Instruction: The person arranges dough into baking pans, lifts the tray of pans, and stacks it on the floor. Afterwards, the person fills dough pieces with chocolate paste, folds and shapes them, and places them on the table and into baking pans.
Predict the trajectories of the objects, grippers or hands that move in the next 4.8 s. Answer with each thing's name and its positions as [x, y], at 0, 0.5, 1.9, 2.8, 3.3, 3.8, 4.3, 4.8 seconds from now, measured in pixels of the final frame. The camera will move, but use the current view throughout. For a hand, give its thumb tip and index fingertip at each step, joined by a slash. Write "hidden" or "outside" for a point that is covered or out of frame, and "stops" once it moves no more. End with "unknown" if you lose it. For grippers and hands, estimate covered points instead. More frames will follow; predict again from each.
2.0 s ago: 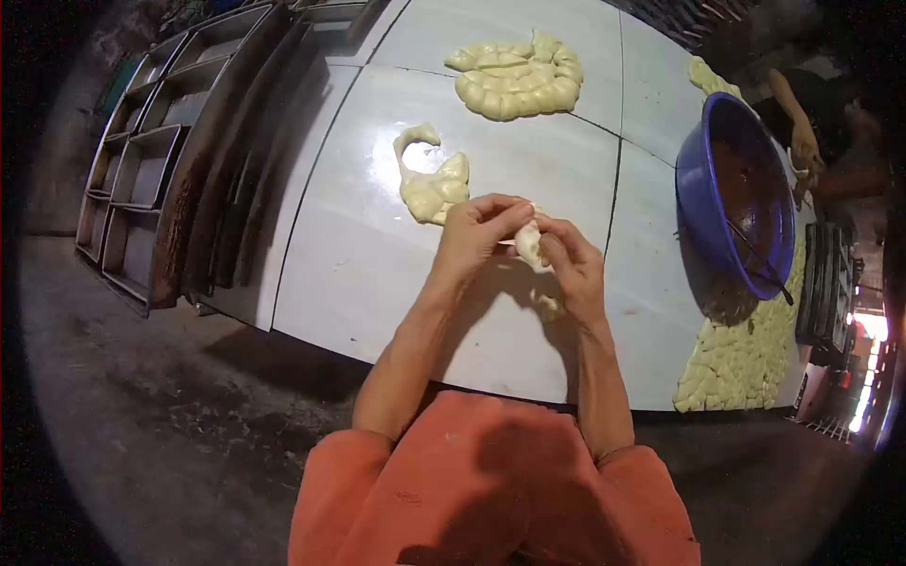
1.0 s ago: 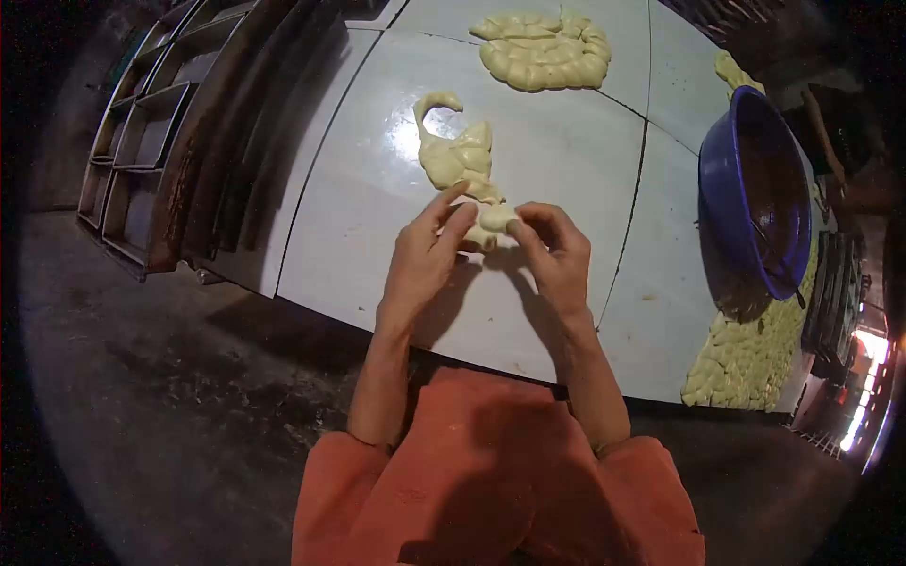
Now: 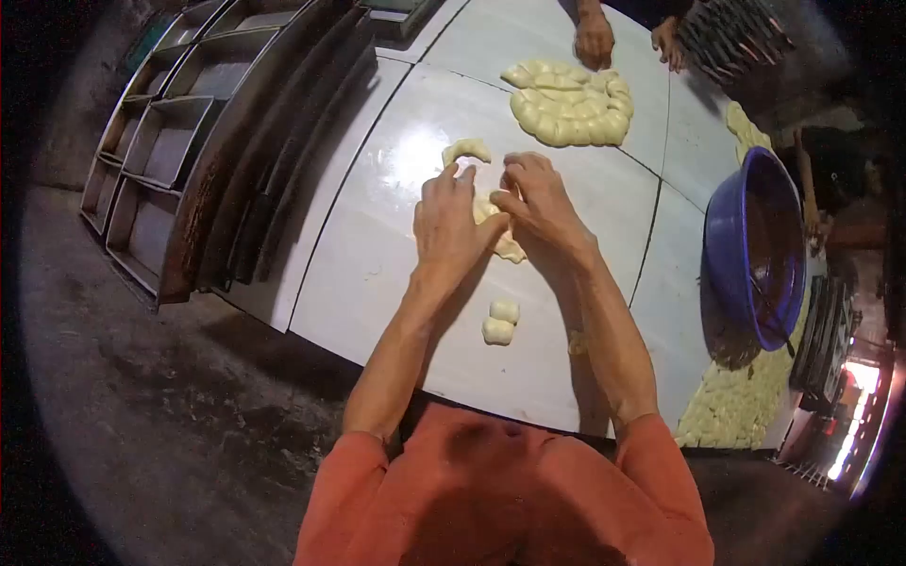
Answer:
filled dough piece: hidden [520, 194] [663, 268] [733, 283] [762, 289] [635, 291] [583, 297] [573, 321]
left hand: [498, 213]/[471, 168] [509, 221]/[481, 166] [666, 270]/[656, 234] [681, 316]/[680, 292] [704, 320]/[699, 307] [631, 280]/[627, 274] [603, 275]/[596, 270] [584, 315]/[592, 306]
right hand: [501, 184]/[512, 170] [506, 189]/[512, 183] [659, 270]/[668, 258] [731, 279]/[730, 275] [782, 271]/[774, 269] [639, 305]/[660, 275] [594, 308]/[597, 284] [588, 311]/[597, 308]

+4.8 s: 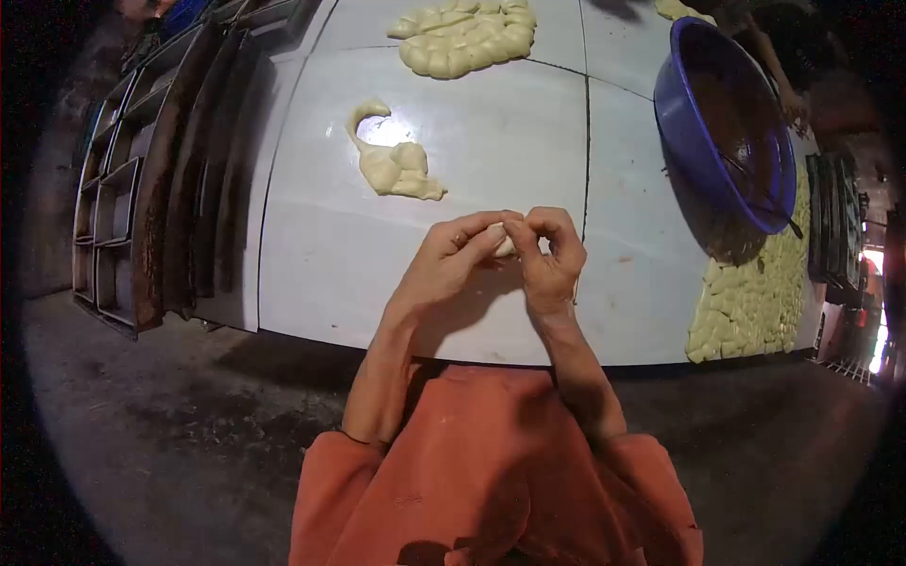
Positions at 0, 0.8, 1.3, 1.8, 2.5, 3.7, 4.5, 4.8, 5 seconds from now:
filled dough piece: [503, 241] [460, 270] [468, 267] stops
filled dough piece: hidden hidden hidden [419, 150] [452, 147] [731, 141] [728, 148] [633, 179] [565, 182]
curved strip of dough: [392, 164] [392, 164] [392, 164] [371, 136] [369, 135] [390, 167] stops
left hand: [502, 229]/[514, 218] [437, 289]/[434, 228] [374, 190]/[360, 162] [396, 160]/[394, 152] [422, 175]/[397, 124] [631, 210]/[619, 175] [649, 204]/[643, 188] [617, 169]/[631, 173] [545, 177]/[546, 170]
right hand: [508, 223]/[519, 218] [465, 265]/[472, 255] [410, 154]/[417, 135] [414, 136]/[415, 132] [438, 145]/[439, 131] [739, 124]/[733, 126] [746, 120]/[738, 119] [665, 152]/[651, 141] [560, 197]/[577, 159]

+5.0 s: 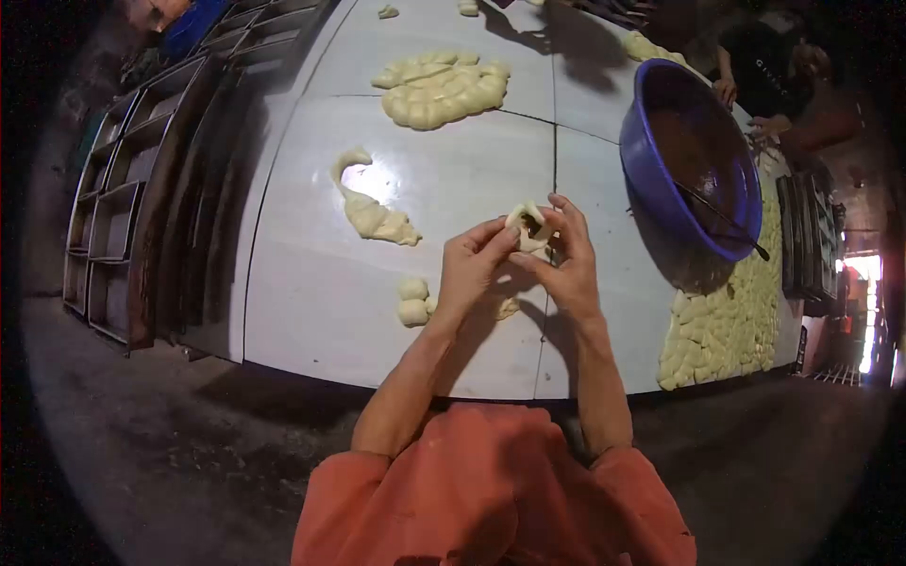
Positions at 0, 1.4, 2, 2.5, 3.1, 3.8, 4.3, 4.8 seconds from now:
filled dough piece: [529, 228] [449, 274] [432, 292] [437, 290] stops
filled dough piece: hidden hidden hidden [387, 224] [395, 222] [517, 238] [548, 302] [579, 295]
curved strip of dough: [369, 212] [369, 212] [369, 212] [343, 181] [343, 181] [363, 204] stops
left hand: [510, 224]/[512, 217] [435, 251]/[439, 251] [419, 319]/[418, 273] [367, 233]/[364, 198] [384, 223]/[378, 199] [469, 284]/[465, 235] [534, 306]/[533, 291] [567, 301]/[578, 248]
right hand: [523, 242]/[539, 206] [449, 274]/[452, 255] [430, 317]/[433, 284] [382, 235]/[396, 208] [385, 216]/[390, 214] [517, 232]/[513, 214] [545, 296]/[546, 288] [573, 289]/[567, 282]

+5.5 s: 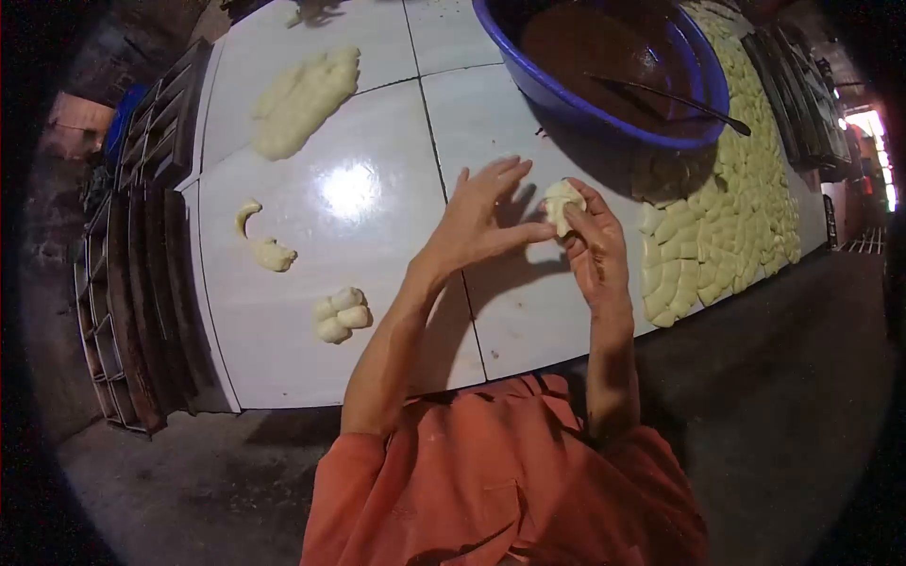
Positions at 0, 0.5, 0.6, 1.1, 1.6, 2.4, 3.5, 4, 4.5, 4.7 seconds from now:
filled dough piece: [562, 205] [557, 212] [557, 210] [613, 99] [552, 136] [459, 199] [373, 271] [365, 303] [382, 307] [375, 305]
left hand: [536, 222]/[524, 162] [535, 200]/[505, 142] [555, 201]/[511, 131] [570, 200]/[523, 147] [514, 214]/[510, 196] [418, 201]/[429, 195] [344, 270]/[355, 250] [342, 290]/[352, 279] [351, 326]/[332, 287] [351, 326]/[328, 281]
right hand: [576, 200]/[566, 178] [545, 211]/[554, 197] [546, 212]/[554, 195] [625, 69]/[613, 73] [565, 94]/[569, 95] [456, 186]/[456, 171] [352, 281]/[353, 252] [343, 306]/[348, 287] [369, 307]/[368, 294] [361, 299]/[365, 289]

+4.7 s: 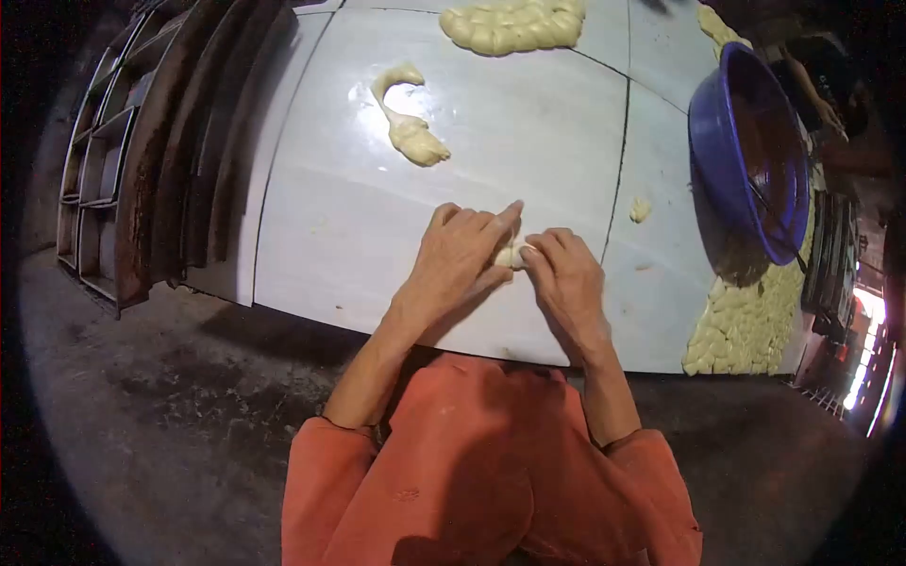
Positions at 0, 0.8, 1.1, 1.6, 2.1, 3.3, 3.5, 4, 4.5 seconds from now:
filled dough piece: hidden [465, 142] [487, 138] [577, 184] [690, 238] [707, 205] [657, 196] [588, 176] [574, 191]
curved strip of dough: [408, 132] [381, 92] [388, 93] [404, 120] stops
left hand: [510, 268]/[516, 211] [424, 138]/[424, 107] [424, 146]/[431, 126] [566, 185]/[562, 158] [722, 262]/[705, 188] [708, 188]/[710, 199] [647, 178]/[645, 179] [597, 168]/[588, 161] [585, 191]/[581, 181]
right hand: [534, 247]/[536, 237] [459, 119]/[448, 127] [466, 129]/[467, 136] [572, 180]/[575, 173] [745, 224]/[734, 215] [752, 194]/[736, 179] [691, 207]/[687, 179] [598, 180]/[593, 171] [580, 211]/[582, 191]

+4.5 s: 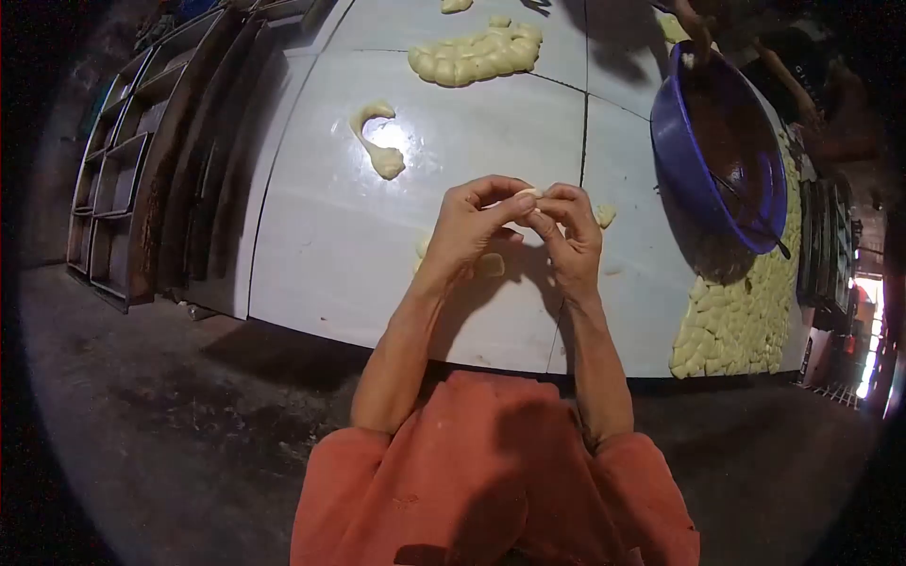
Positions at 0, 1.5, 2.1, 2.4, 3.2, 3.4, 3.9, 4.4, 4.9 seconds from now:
filled dough piece: [527, 200] hidden [491, 245] stops
filled dough piece: hidden hidden [411, 146] [441, 162] [521, 167] [543, 184] [650, 199] [714, 175] [725, 177]
curved strip of dough: [378, 151] [378, 151] [369, 121] [384, 130] [397, 139] stops
left hand: [528, 194]/[528, 187] [396, 219]/[384, 179] [387, 152]/[387, 140] [412, 172]/[410, 133] [508, 165]/[507, 162] [535, 172]/[535, 172] [671, 207]/[654, 157] [653, 230]/[639, 198] [660, 230]/[653, 214]
right hand: [529, 214]/[529, 196] [422, 194]/[429, 168] [404, 119]/[404, 128] [431, 146]/[431, 144] [530, 156]/[527, 137] [558, 178]/[553, 163] [666, 191]/[660, 179] [726, 153]/[721, 152] [731, 163]/[724, 164]

